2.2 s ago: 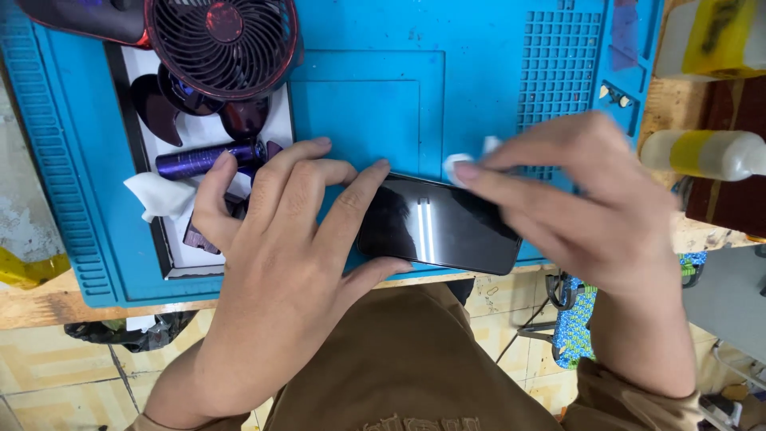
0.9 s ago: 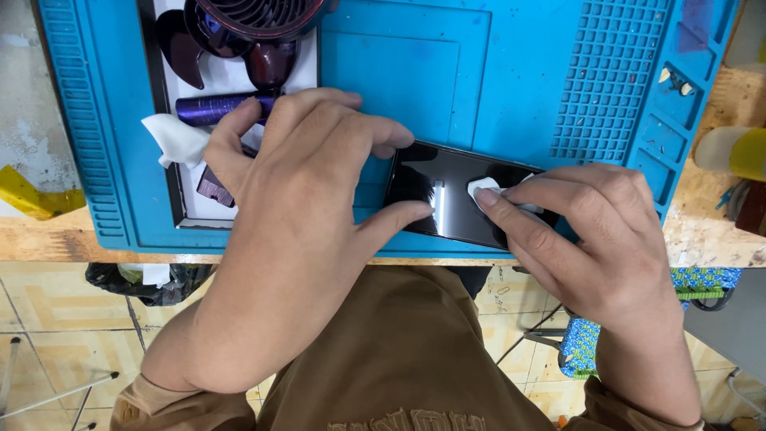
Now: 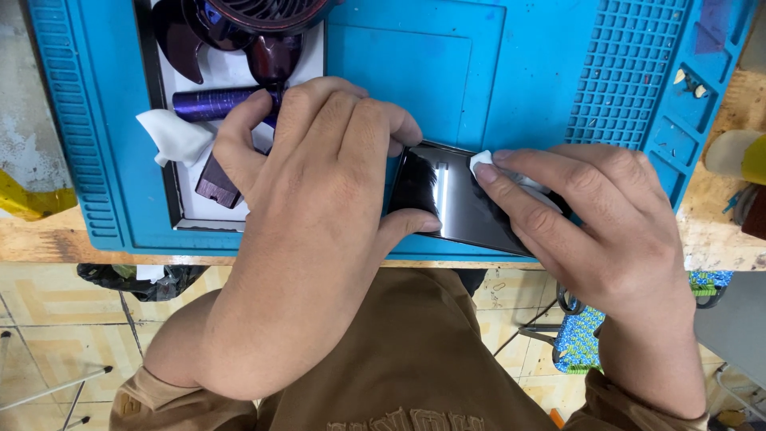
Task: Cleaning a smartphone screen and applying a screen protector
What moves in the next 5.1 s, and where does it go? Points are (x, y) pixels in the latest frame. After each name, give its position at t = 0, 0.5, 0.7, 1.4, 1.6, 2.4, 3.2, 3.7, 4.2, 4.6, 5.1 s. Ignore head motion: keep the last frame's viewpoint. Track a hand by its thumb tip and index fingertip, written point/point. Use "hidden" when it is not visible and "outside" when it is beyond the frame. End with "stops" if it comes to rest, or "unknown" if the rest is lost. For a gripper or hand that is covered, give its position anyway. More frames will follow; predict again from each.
black smartphone: (476, 201) (472, 201) (470, 200) (465, 206) (463, 206) (470, 203) (483, 207) (480, 212) (444, 228) (451, 208) (458, 213)
small white cleaning wipe: (485, 163) (471, 162) (459, 165) (433, 152) (446, 153) (481, 151) (559, 170) (510, 157) (434, 182) (426, 209) (434, 222)
left hand: (441, 228)/(403, 139) (443, 235)/(402, 141) (442, 238)/(401, 143) (439, 236)/(397, 144) (441, 238)/(396, 144) (435, 226)/(400, 102) (426, 217)/(405, 112) (416, 233)/(402, 148) (419, 228)/(380, 152) (412, 220)/(395, 167) (407, 231)/(386, 176)
right hand: (506, 192)/(484, 171) (492, 191)/(466, 167) (492, 200)/(455, 169) (460, 193)/(435, 153) (471, 186)/(446, 157) (502, 189)/(477, 151) (578, 201)/(553, 168) (535, 198)/(503, 158) (435, 203)/(405, 170) (448, 233)/(415, 206) (462, 244)/(426, 226)

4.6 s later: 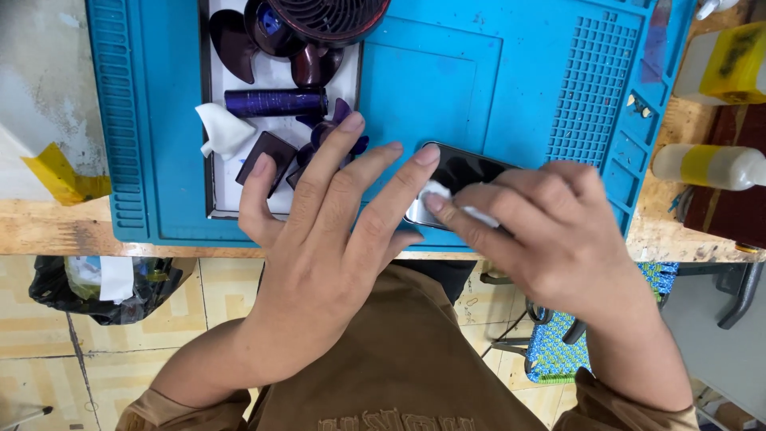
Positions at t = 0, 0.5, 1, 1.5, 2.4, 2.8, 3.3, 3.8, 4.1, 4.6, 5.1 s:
black smartphone: (472, 187) (480, 190) (462, 194) (472, 195) (477, 199) (488, 198) stops
small white cleaning wipe: (440, 195) (445, 208) (424, 161) (469, 147) (465, 165) (549, 181) (516, 228) (434, 215) (428, 191) (544, 180) (519, 156)
left hand: (430, 205)/(424, 152) (426, 213)/(416, 160) (405, 223)/(412, 219) (403, 202)/(418, 213) (413, 198)/(419, 215) (423, 200)/(424, 218) (429, 204)/(426, 212) (420, 227)/(409, 181) (418, 236)/(399, 181) (422, 235)/(402, 182) (419, 232)/(386, 202)
right hand: (459, 216)/(431, 192) (470, 228)/(439, 212) (452, 194)/(419, 164) (483, 161)/(458, 147) (485, 184)/(458, 158) (586, 197)/(536, 181) (528, 249)/(505, 229) (458, 247)/(431, 217) (448, 226)/(424, 191) (587, 196)/(540, 176) (531, 179)/(517, 151)

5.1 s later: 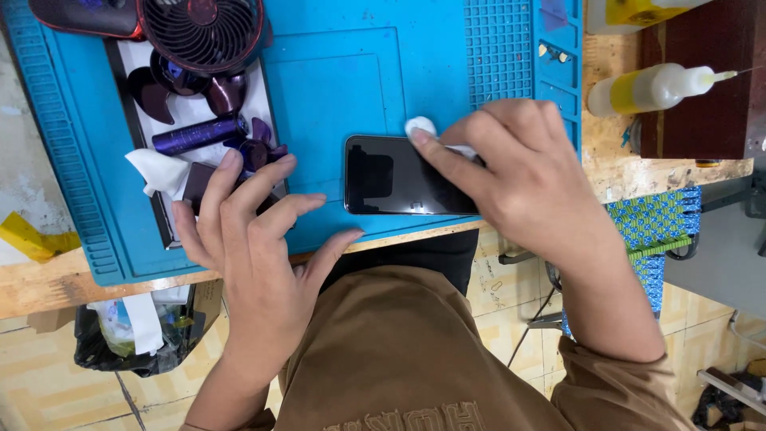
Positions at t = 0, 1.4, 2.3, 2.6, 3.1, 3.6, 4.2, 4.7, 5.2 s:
black smartphone: (416, 176) (416, 176) (457, 147) (516, 154) (488, 161) (478, 196) (421, 221) (398, 221) (401, 223)
small white cleaning wipe: (423, 128) (411, 181) (546, 105) stops
left hand: (357, 221)/(315, 199) (363, 219)/(328, 180) (479, 228)/(386, 163) (512, 276)/(470, 273) (504, 285)/(460, 321) (410, 283)/(368, 220) (374, 216)/(364, 196) (347, 226)/(336, 205) (354, 237)/(345, 213)
right hand: (446, 147)/(421, 124) (429, 208)/(395, 183) (560, 173)/(498, 123) (617, 184)/(472, 116) (571, 165)/(472, 127) (559, 183)/(444, 186) (515, 262)/(449, 196) (468, 296)/(464, 213) (458, 281)/(457, 215)

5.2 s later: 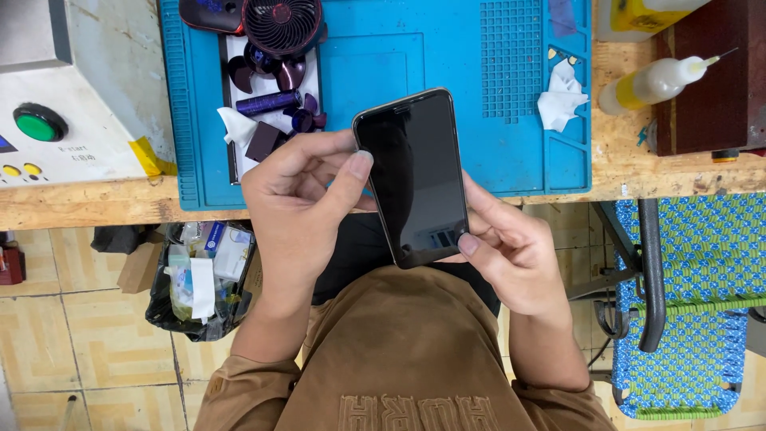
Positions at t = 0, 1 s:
black smartphone: (413, 177) (429, 200)
left hand: (363, 158)/(359, 139) (386, 194)/(375, 175)
right hand: (460, 238)/(462, 176) (471, 216)/(473, 210)

